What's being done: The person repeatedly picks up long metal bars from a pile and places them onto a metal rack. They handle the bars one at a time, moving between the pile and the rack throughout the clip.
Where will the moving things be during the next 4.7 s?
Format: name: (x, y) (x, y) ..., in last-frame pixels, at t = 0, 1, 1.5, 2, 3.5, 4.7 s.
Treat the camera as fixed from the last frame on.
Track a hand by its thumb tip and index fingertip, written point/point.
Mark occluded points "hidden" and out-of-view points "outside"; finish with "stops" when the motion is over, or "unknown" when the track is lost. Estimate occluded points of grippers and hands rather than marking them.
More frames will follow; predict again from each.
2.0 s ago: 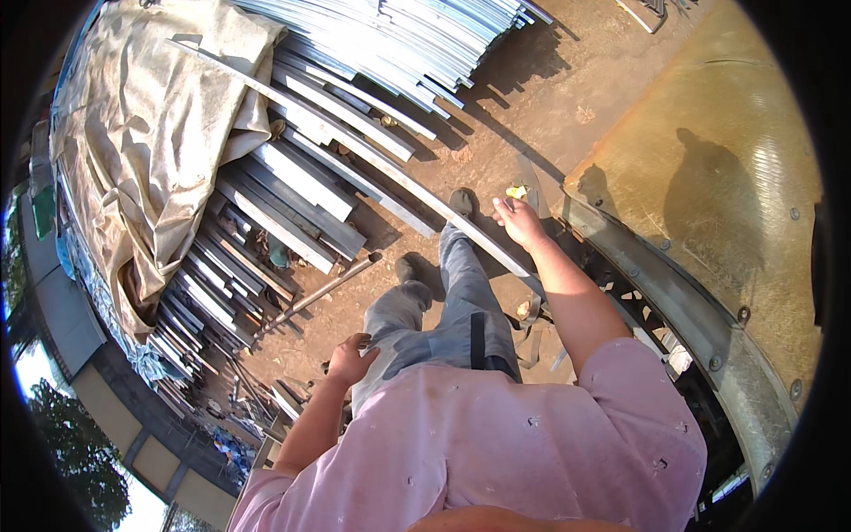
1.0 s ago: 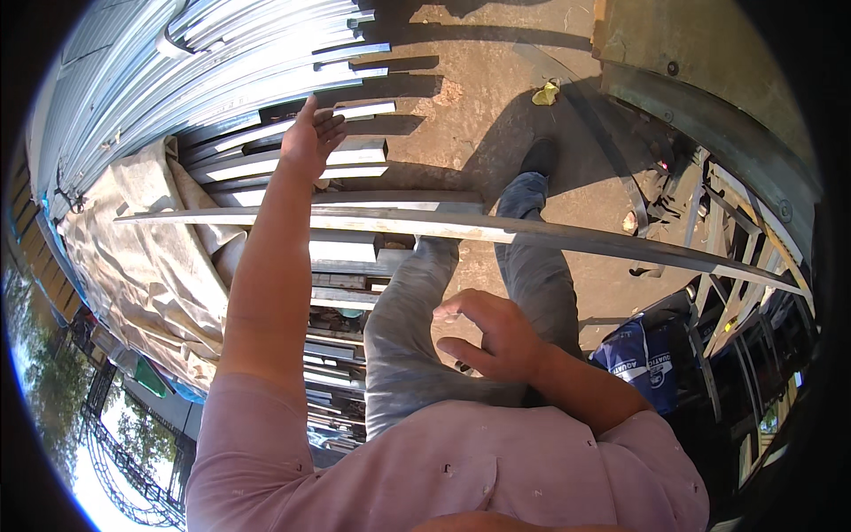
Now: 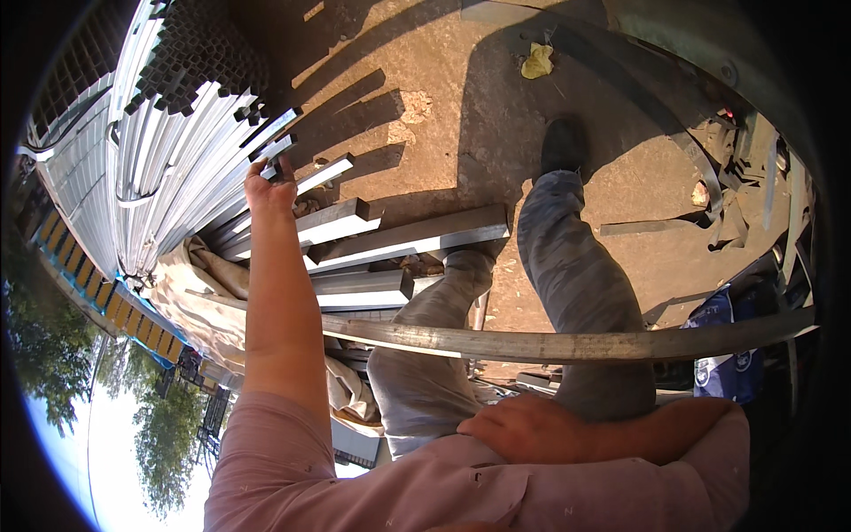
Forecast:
left hand: (257, 156)/(266, 151) (231, 265)/(234, 260) (435, 400)/(415, 375) (456, 404)/(439, 378) (445, 407)/(429, 382) (453, 405)/(436, 384)
right hand: (488, 446)/(467, 426) (444, 456)/(439, 423) (327, 226)/(330, 192) (366, 174)/(370, 155) (308, 187)/(331, 171) (259, 217)/(253, 209)

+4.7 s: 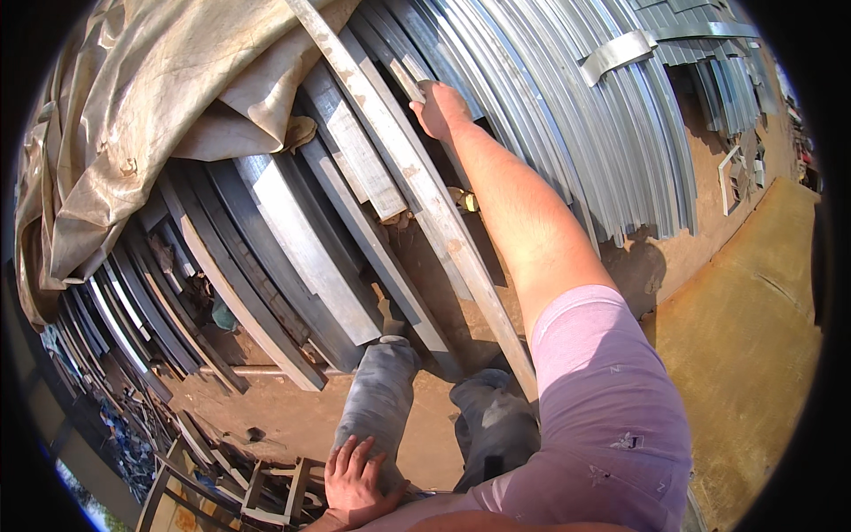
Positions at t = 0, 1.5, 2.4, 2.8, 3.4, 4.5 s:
long weathered square metal bar: (432, 206) (432, 206) (524, 504) outside outside outside
left hand: (401, 486)/(382, 458) (422, 470)/(395, 445) (438, 524)/(539, 522) outside/(399, 514) outside/(516, 513) outside/(492, 505)
right hand: (418, 104)/(426, 93) (467, 161)/(462, 181) (488, 491)/(511, 466) outside/(495, 511) outside (527, 530)/(516, 512)

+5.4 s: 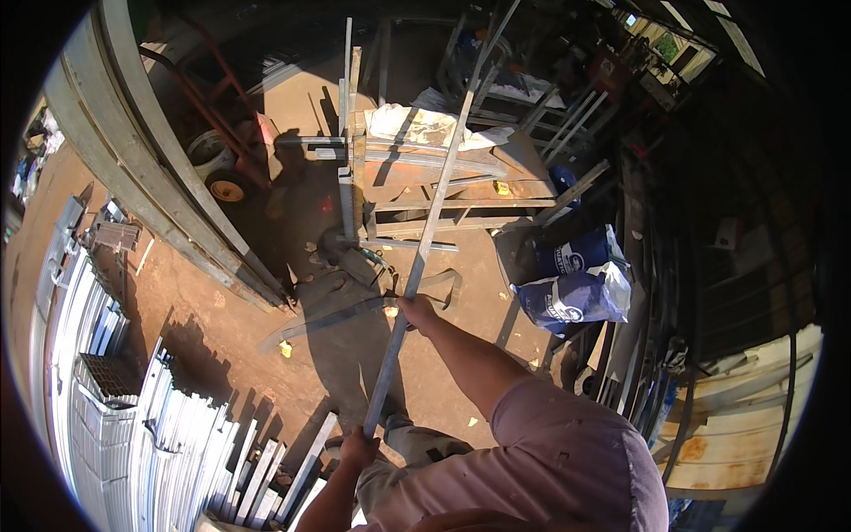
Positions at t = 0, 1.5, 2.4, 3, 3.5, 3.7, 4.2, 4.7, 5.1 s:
long weathered square metal bar: (428, 237) (384, 199) stops
galvanized square metal bar: hidden hidden (309, 530) (309, 530) outside outside outside outside (443, 469)
left hand: (380, 438)/(363, 432) (364, 529)/outside outside (403, 519)/(398, 523) (406, 529)/(403, 531) (406, 526)/(403, 529) outside outside (470, 437)/(460, 429)
right hand: (396, 296)/(401, 307) (339, 415)/(349, 408) (330, 396)/(340, 389) (333, 511)/(332, 500) (333, 505)/(328, 496) (338, 520)/(339, 510) (392, 480)/(385, 471) (473, 401)/(466, 396) (522, 308)/(510, 325)

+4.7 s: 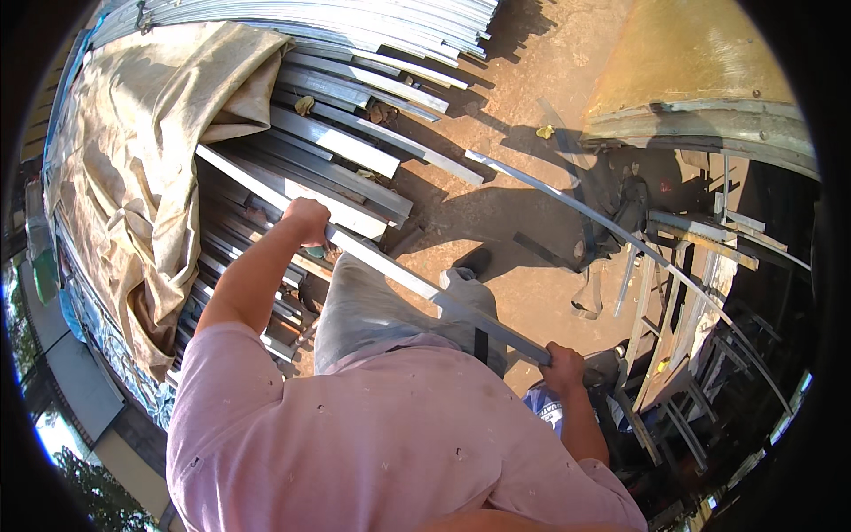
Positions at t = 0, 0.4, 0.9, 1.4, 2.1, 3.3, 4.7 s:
galvanized square metal bar: (312, 223) (505, 353) (514, 348) (671, 395) (706, 381) (708, 292) (657, 282)
left hand: (314, 238)/(321, 228) (522, 371)/(524, 357) (335, 275)/(333, 249) (613, 391)/(619, 370) (606, 335)/(608, 310) (654, 290)/(654, 278) (655, 278)/(658, 266)
right hand: (546, 365)/(552, 358) (624, 406)/(612, 397) (599, 407)/(589, 410) (670, 413)/(666, 406) (727, 422)/(728, 415) (744, 314)/(738, 316) (717, 308)/(711, 306)

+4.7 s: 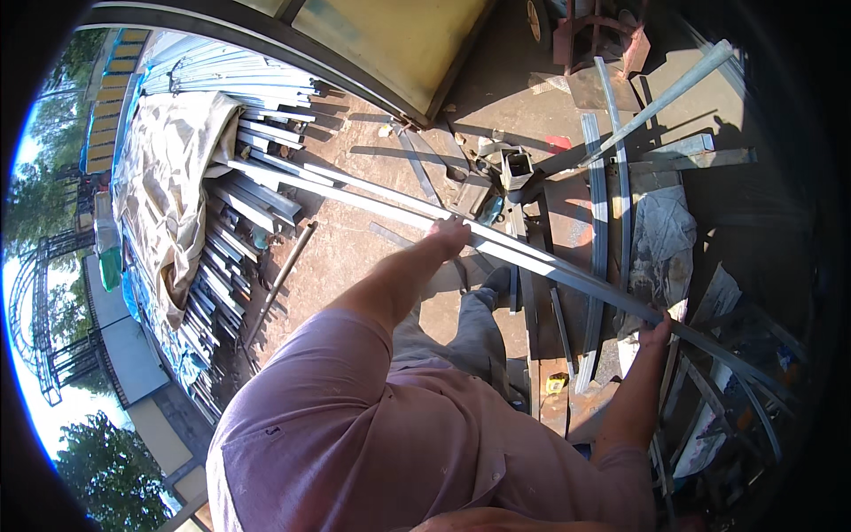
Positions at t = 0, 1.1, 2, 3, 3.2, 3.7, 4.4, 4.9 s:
galvanized square metal bar: (539, 267) (543, 253) (596, 209) stops
galvanized square metal bar: hidden hidden hidden (230, 183) (230, 183) (251, 178) (248, 178) (223, 178)
left hand: (455, 248)/(464, 233) (353, 353)/(348, 339) (287, 354)/(283, 352) (253, 278)/(253, 276) (254, 263)/(254, 260) (233, 262)/(236, 259) (235, 264)/(237, 261) (241, 263)/(242, 261)
right hand: (665, 306)/(657, 303) (596, 266)/(610, 265) (414, 291)/(426, 300) (255, 196)/(270, 193) (244, 200)/(256, 198) (264, 185)/(274, 174) (265, 185)/(274, 178) (237, 184)/(242, 181)

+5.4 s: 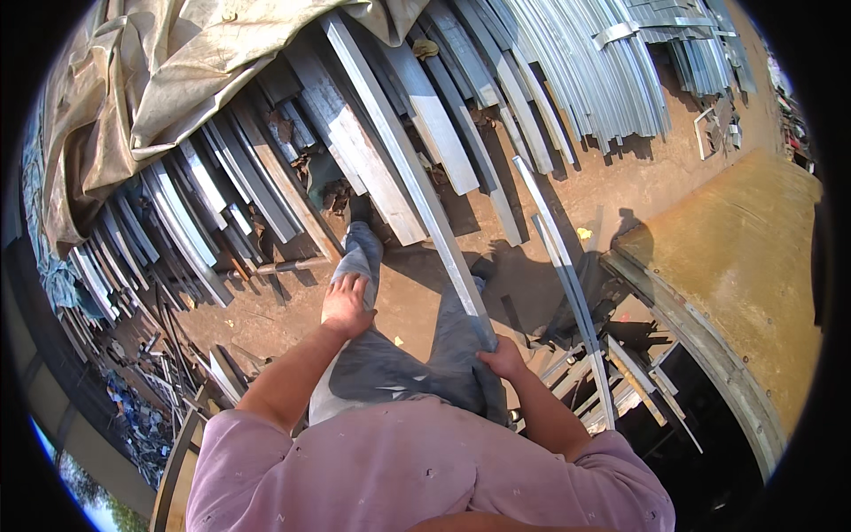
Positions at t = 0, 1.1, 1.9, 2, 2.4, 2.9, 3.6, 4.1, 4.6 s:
galvanized square metal bar: (388, 133) (450, 338) (540, 471) (549, 487) (551, 483) (594, 507) (614, 494) (642, 491) (639, 473)
left hand: (376, 307)/(366, 272) (410, 325)/(415, 314) (506, 430)/(508, 416) (529, 464)/(533, 453) (525, 441)/(526, 427) (571, 450)/(576, 432) (608, 441)/(614, 427) (637, 467)/(643, 462) (629, 427)/(634, 417)
right hand: (477, 352)/(481, 347) (482, 454)/(489, 447) (538, 490)/(545, 489) (545, 489)/(543, 486) (560, 487)/(556, 488) (597, 502)/(598, 498) (623, 501)/(621, 501) (648, 490)/(645, 488) (645, 491)/(642, 491)

